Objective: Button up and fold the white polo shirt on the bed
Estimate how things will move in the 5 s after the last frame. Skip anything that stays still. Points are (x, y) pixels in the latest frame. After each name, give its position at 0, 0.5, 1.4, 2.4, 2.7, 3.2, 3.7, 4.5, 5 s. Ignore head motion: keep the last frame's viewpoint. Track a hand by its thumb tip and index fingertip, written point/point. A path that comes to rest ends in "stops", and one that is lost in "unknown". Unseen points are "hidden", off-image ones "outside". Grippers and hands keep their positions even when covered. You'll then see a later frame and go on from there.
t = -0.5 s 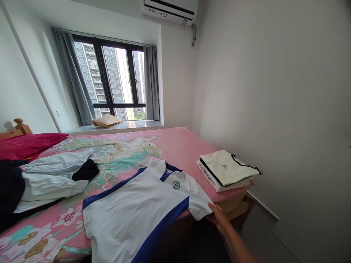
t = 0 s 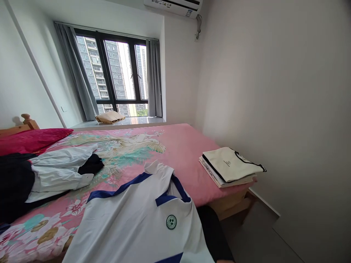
white polo shirt with blue trim: (144, 212) (139, 222) (142, 199) (135, 204) (134, 204) (137, 209) (133, 211) stops

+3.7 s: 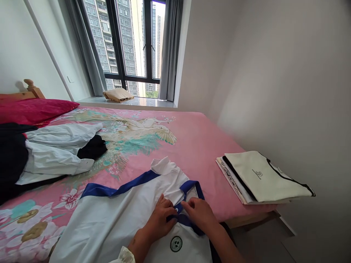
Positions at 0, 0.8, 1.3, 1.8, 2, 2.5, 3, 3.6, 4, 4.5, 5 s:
left hand: (172, 219)/(177, 219) (176, 220)/(179, 220) (172, 210)/(176, 213) (174, 211)/(177, 210) (175, 211)/(177, 211) (174, 213)/(175, 215) (173, 212)/(174, 215) (175, 210)/(176, 215) (176, 213)/(175, 215) (181, 218)/(182, 208) (188, 229)/(186, 224)
right hand: (184, 201)/(189, 209) (179, 210)/(181, 210) unknown

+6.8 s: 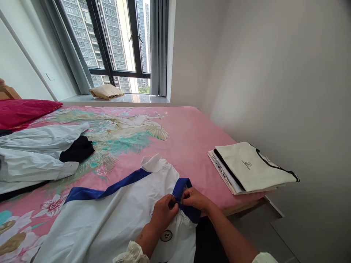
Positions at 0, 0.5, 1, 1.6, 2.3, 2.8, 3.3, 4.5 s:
white polo shirt with blue trim: (123, 218) (123, 220) (123, 221) (124, 222) (123, 224) (123, 223) (123, 225) (121, 233)
left hand: (174, 204)/(175, 205) (175, 204)/(173, 208) (175, 205)/(175, 208) (174, 203)/(171, 207) (175, 204)/(172, 206) (175, 207)/(172, 208) (176, 203)/(172, 208) (71, 204)/(82, 193)
right hand: (183, 203)/(182, 204) (182, 202)/(183, 203) (182, 203)/(182, 205) (180, 207)/(181, 205) (181, 207)/(181, 205) (179, 206)/(180, 205) (179, 203)/(181, 203) (171, 183)/(175, 188)

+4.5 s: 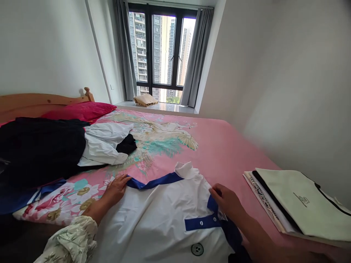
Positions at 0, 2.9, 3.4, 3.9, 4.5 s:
white polo shirt with blue trim: (162, 223) (221, 114) (194, 177) (193, 184) (194, 186)
left hand: (125, 184)/(132, 177) (122, 41)/(129, 54) (148, 209)/(151, 207) (147, 231)/(153, 223) (145, 187)/(150, 190)
right hand: (211, 191)/(213, 197) outside (248, 213)/(255, 221) (220, 225)/(220, 227) (167, 200)/(166, 203)

